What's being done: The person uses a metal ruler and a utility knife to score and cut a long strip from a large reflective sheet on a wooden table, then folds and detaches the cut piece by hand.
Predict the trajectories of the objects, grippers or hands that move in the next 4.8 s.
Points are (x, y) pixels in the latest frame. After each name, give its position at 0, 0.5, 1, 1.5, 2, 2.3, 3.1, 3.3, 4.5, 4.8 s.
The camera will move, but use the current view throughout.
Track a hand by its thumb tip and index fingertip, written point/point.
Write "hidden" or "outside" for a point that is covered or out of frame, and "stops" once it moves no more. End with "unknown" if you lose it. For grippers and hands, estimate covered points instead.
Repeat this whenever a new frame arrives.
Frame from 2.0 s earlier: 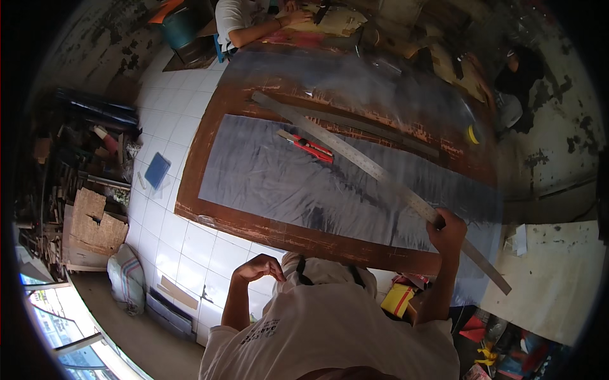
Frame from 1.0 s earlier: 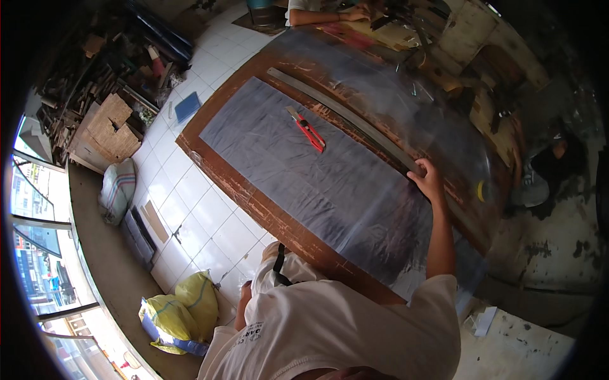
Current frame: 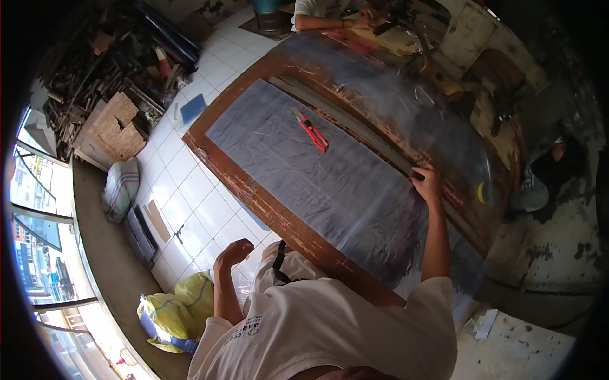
left hand: (250, 249)/(250, 250) (397, 333)/(412, 325) (356, 307)/(373, 298) (290, 317)/(318, 316) (225, 277)/(253, 283) (225, 159)/(224, 149) (217, 160)/(210, 146) (219, 159)/(213, 144) (225, 133)/(217, 128) (224, 134)/(217, 126)
right hand: (411, 176)/(414, 166) (374, 177)/(375, 174) (320, 230)/(322, 227) (292, 188)/(292, 185) (325, 191)/(336, 184) (303, 180)/(324, 169) (219, 143)/(221, 140) (240, 114)/(248, 99) (256, 146)/(258, 144) (256, 146)/(258, 144)

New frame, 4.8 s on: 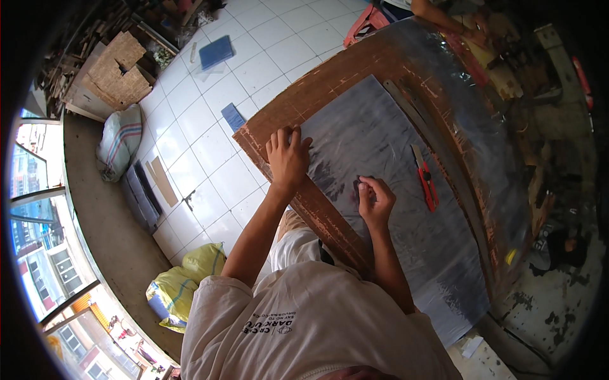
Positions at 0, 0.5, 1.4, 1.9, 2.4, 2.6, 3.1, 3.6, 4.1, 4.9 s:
long silver metal ruler: (451, 179) (451, 179) (451, 179) (451, 179) (451, 179) (451, 179) (448, 183) (452, 188) (453, 191) (460, 201)
left hand: (309, 141)/(299, 127) (308, 140)/(302, 129) (347, 205)/(380, 207) (396, 266)/(405, 244) (370, 241)/(371, 218) (371, 242)/(371, 220) (371, 243)/(370, 223) (370, 244)/(372, 225) stops
right hand: (362, 183)/(362, 178) (363, 181)/(362, 177) (339, 251)/(355, 224) (425, 280)/(410, 261) (472, 249)/(475, 243) (480, 238)/(486, 230) (471, 212)/(476, 201) (459, 206)/(470, 188) (455, 209)/(464, 196) (465, 202)/(472, 189)

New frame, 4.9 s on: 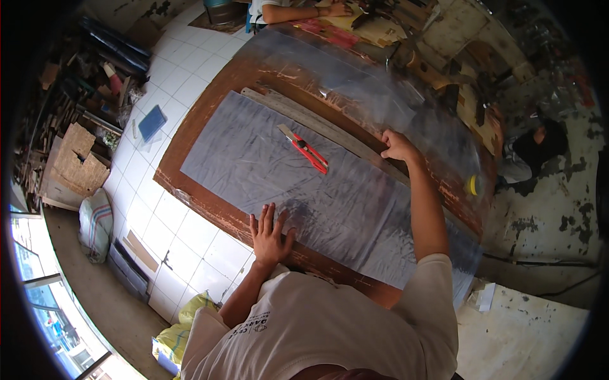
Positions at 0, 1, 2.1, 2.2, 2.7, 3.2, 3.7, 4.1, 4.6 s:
wide brown straightedge: (362, 136) (364, 136) (365, 135) (365, 135) (365, 134) (365, 131) (364, 129) (359, 134) (353, 238)
right hand: (383, 155)/(385, 141) (383, 155)/(386, 140) (383, 155)/(382, 139) (382, 156)/(382, 141) (383, 147)/(383, 136) (386, 143)/(384, 133) (389, 144)/(384, 130) (404, 160)/(394, 149) (367, 249)/(362, 242)

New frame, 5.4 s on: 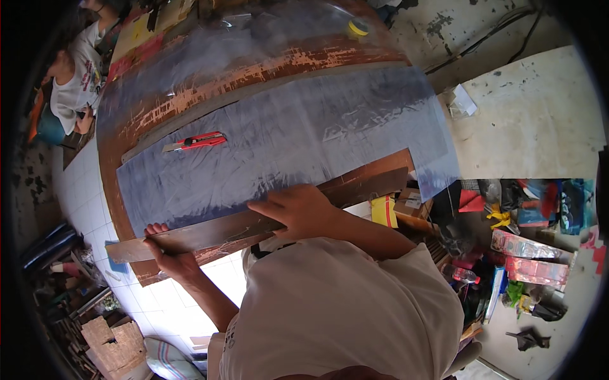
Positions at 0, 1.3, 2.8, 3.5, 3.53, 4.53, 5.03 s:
wide brown straightedge: (262, 218) (216, 202) (234, 185) (245, 194) (245, 192) (237, 201) (236, 200)
left hand: (143, 244)/(147, 230) (145, 234)/(153, 232) (147, 222)/(155, 218) (144, 256)/(137, 256) (143, 256)/(136, 257) (147, 239)/(142, 244) (146, 238)/(142, 245)
right hand: (277, 234)/(252, 207) (302, 199)/(292, 168) (324, 170)/(306, 148) (263, 200)/(241, 178) (260, 201)/(238, 179) (270, 202)/(257, 180) (267, 200)/(260, 180)

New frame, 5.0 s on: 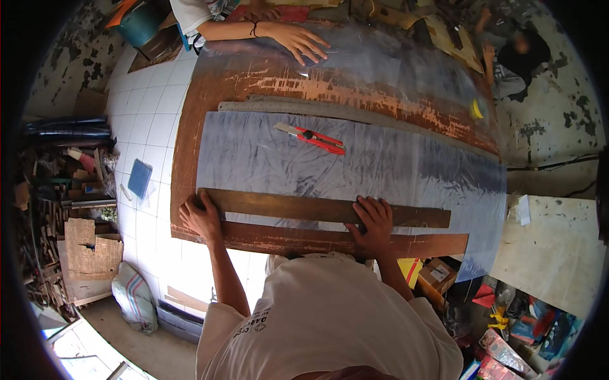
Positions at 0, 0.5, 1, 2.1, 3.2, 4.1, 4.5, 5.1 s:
left hand: (203, 192)/(193, 195) (203, 191)/(193, 194) (203, 191)/(193, 194) (203, 192)/(194, 194) (203, 192)/(194, 195) (202, 191)/(194, 195) (202, 192)/(194, 195) (180, 198)/(177, 196)

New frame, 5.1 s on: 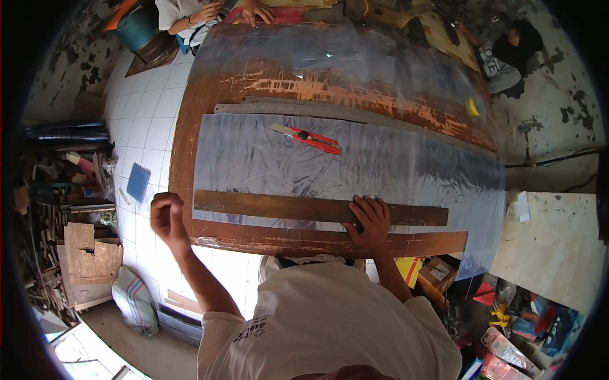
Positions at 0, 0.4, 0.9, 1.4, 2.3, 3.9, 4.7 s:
left hand: (177, 201)/(173, 199) outside/(216, 379) outside/(231, 379) (185, 197)/(178, 194) (193, 201)/(186, 199) stops

